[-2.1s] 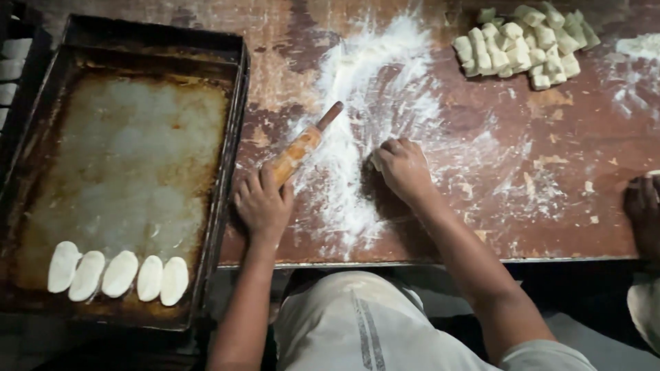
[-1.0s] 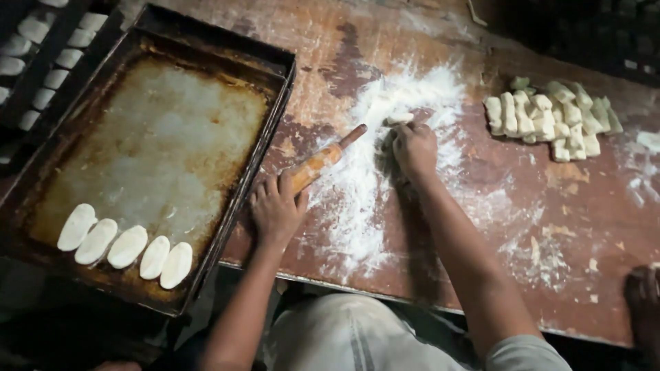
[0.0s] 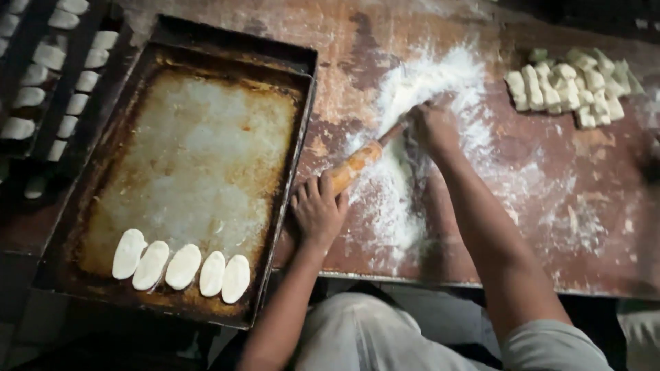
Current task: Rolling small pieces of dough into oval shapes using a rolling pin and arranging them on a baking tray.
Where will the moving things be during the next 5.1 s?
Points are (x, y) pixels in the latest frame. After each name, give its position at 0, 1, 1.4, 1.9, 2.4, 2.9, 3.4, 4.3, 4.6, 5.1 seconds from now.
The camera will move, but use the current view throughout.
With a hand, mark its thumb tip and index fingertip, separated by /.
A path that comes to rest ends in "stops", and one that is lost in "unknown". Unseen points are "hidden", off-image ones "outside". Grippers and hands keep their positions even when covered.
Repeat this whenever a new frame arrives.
wooden rolling pin: (353, 167) (420, 194) (375, 180) (363, 165) (358, 178) (361, 171) (346, 166) (352, 156) (351, 159) (347, 168)
dough piece: hidden (462, 205) (462, 205) (339, 168) (93, 245) (112, 247) stops
dough piece: hidden hidden hidden hidden hidden hidden (563, 103) (446, 188) (464, 201) (413, 172)
left hand: (346, 189)/(326, 170) (421, 198)/(405, 196) (376, 212)/(367, 188) (343, 192)/(335, 178) (309, 206)/(296, 194) (348, 196)/(339, 193) (351, 193)/(335, 174) (350, 187)/(333, 166) (351, 190)/(332, 171) (350, 196)/(329, 176)
right hand: (414, 119)/(416, 116) (483, 164)/(491, 149) (466, 182)/(465, 169) (356, 156)/(358, 145) (106, 228)/(100, 216) (451, 174)/(452, 168) (537, 111)/(554, 103) (447, 193)/(445, 185) (465, 212)/(459, 201) (411, 179)/(409, 170)

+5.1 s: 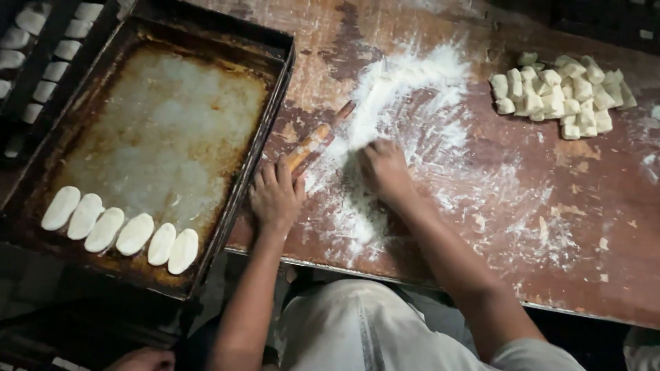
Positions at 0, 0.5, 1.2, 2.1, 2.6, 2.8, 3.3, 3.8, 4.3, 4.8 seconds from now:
wooden rolling pin: (306, 150) (367, 183) (364, 181) (323, 145) (297, 156) (307, 147) (295, 150) (290, 146) stops
dough piece: (61, 208) (61, 208) (61, 208) (61, 208) (61, 208) (61, 208) (61, 208) (58, 186) (72, 183) (45, 188)
flat dough oval: (86, 216) (86, 216) (86, 216) (86, 216) (86, 216) (86, 216) (86, 216) (86, 216) (86, 216) (72, 198)
dough piece: (366, 155) (378, 187) hidden (377, 140) (285, 157) (187, 199) (199, 190) stops
left hand: (303, 177)/(281, 155) (341, 201)/(338, 175) (346, 202)/(341, 177) (312, 175)/(304, 164) (291, 175)/(275, 159) (287, 175)/(270, 158) (287, 182)/(285, 162) (43, 199)/(34, 195) (45, 197)/(41, 191) (78, 205)/(68, 199)
right hand: (365, 162)/(363, 153) (433, 173)/(446, 155) (428, 171)/(430, 159) (384, 155)/(383, 150) (288, 151)/(285, 141) (183, 186)/(178, 174) (309, 186)/(308, 171) (358, 182)/(360, 174) (357, 173)/(362, 166) (362, 173)/(366, 165)

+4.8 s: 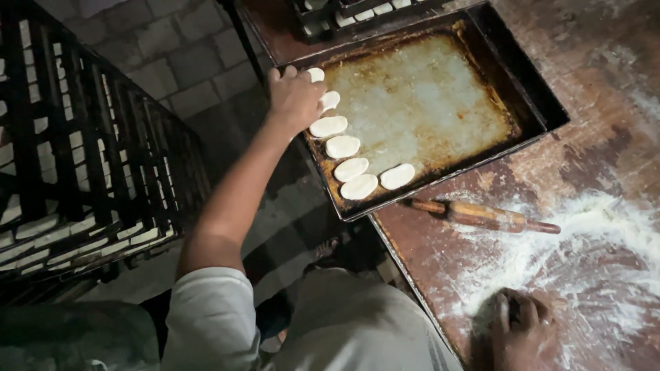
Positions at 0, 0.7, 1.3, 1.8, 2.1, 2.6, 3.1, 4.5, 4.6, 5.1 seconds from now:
wooden rolling pin: (485, 216) (485, 216) (485, 216) (485, 216) (485, 216) (485, 216) (485, 216) (486, 220) (488, 223) (499, 230)
flat dough oval: (326, 102) (324, 105) (324, 105) (324, 105) (324, 103) (315, 103) (317, 112) stops
dough piece: hidden hidden hidden hidden hidden hidden outside (525, 339) (522, 340) (510, 364)
left hand: (319, 107)/(319, 98) (343, 151)/(339, 141) (360, 195)/(361, 179) (325, 121)/(325, 109) (310, 103)/(303, 97) (308, 102)/(296, 94) (455, 258)/(465, 227) (461, 229)/(474, 204) (460, 231)/(475, 206) (453, 233)/(475, 211)
right hand: (502, 298)/(511, 297) (500, 306)/(513, 305) (500, 312)/(508, 307) (499, 308)/(509, 304) (498, 307)/(507, 303) (497, 310)/(506, 307) (489, 351)/(497, 344) (543, 341)/(549, 335) (534, 343)/(540, 335) outside

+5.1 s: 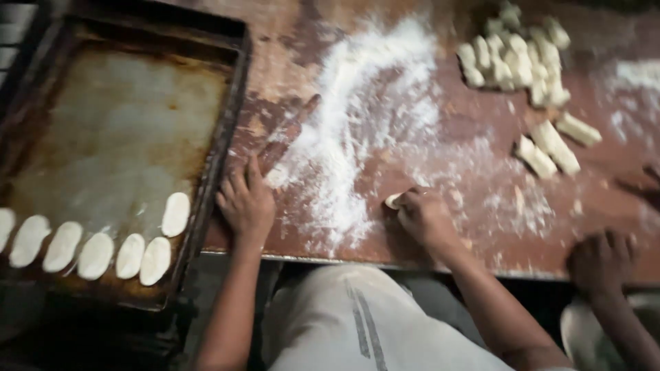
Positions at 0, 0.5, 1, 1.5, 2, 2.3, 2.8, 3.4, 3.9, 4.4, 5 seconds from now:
wooden rolling pin: (276, 147) (263, 150) (366, 199) (394, 199) (299, 159) (292, 157) (298, 162) (298, 151) (300, 151) (296, 150) (295, 150)
dough piece: (395, 201) (342, 152) (383, 184) (383, 184) (383, 193) (258, 181) (155, 212) stops
dough piece: (546, 168) (546, 168) (546, 168) (546, 168) (546, 168) (546, 168) (546, 168) (546, 168) (547, 178) (373, 187) (384, 189)
left hand: (263, 180)/(250, 153) (257, 181)/(240, 155) (336, 211)/(330, 183) (371, 210)/(366, 187) (291, 183)/(277, 160) (282, 179)/(272, 158) (274, 174)/(252, 172) (283, 177)/(267, 155) (289, 177)/(272, 155) stops
right hand: (402, 206)/(399, 198) (335, 153)/(340, 144) (429, 186)/(439, 174) (440, 178)/(443, 172) (384, 187)/(388, 180) (245, 177)/(244, 166) (203, 193)/(200, 175) (523, 185)/(534, 180) (535, 181)/(549, 170) (376, 186)/(374, 178) (388, 199)/(386, 190)

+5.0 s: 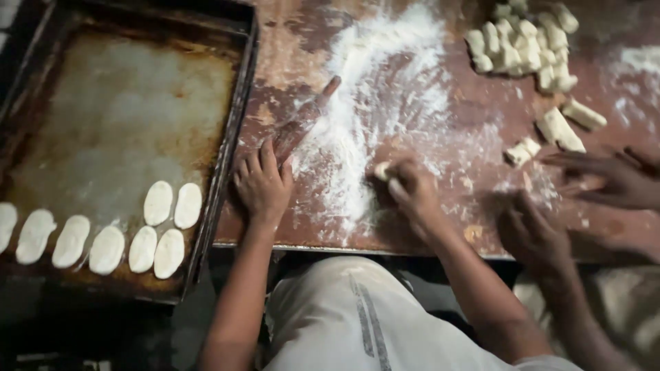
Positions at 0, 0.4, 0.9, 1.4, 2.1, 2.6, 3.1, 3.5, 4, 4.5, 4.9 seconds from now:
wooden rolling pin: (292, 134) (288, 131) (356, 176) (385, 166) (300, 138) (278, 133) (291, 131) (292, 127) (297, 126) (296, 122) (281, 111)
dough piece: (384, 171) (345, 154) (384, 170) (384, 170) (370, 160) (88, 193) (117, 188) stops
dough piece: (517, 157) (517, 157) (517, 157) (517, 157) (517, 157) (517, 157) (517, 157) (512, 131) (390, 162) (378, 169) (362, 98)
left hand: (290, 160)/(267, 138) (286, 162)/(260, 141) (331, 194)/(322, 167) (366, 174)/(357, 157) (292, 162)/(280, 139) (266, 165)/(240, 134) (281, 156)/(271, 134) (283, 153)/(264, 130) (284, 152)/(266, 127) (284, 151)/(265, 125) (277, 140)/(251, 122)
right hand: (388, 181)/(386, 172) (343, 148)/(345, 138) (437, 161)/(443, 148) (436, 148)/(438, 137) (366, 152)/(369, 142) (84, 177)/(80, 164) (340, 171)/(342, 165) (505, 126)/(527, 130) (397, 162)/(393, 152) (376, 179)/(370, 169) (368, 113)/(362, 104)

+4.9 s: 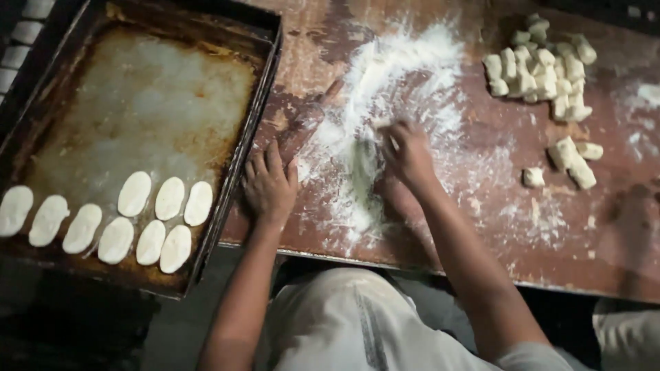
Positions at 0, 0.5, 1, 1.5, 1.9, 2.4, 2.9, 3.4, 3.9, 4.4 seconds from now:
wooden rolling pin: (301, 132) (300, 132) (398, 196) (410, 205) (338, 149) (335, 146) (317, 149) (330, 147) stops
dough piece: (382, 126) (374, 183) (409, 185) (409, 185) (399, 194) (192, 169) (104, 178) stops
dough piece: (533, 177) (533, 177) (533, 177) (533, 177) (533, 177) (533, 177) (533, 177) (533, 177) (474, 182) (432, 175)
left hand: (294, 159)/(271, 141) (295, 163)/(273, 140) (372, 205)/(369, 178) (380, 212)/(390, 194) (320, 177)/(314, 150) (308, 172)/(299, 159) (280, 175)/(274, 170) (310, 175)/(301, 149) (309, 172)/(298, 146) (309, 172)/(298, 145)
right hand: (386, 142)/(381, 133) (368, 181)/(375, 167) (457, 181)/(476, 168) (462, 190)/(466, 182) (406, 185)/(413, 174) (199, 157)/(197, 146) (137, 152)/(128, 132) (473, 206)/(472, 204) (487, 180)/(485, 172) (434, 172)/(433, 166)

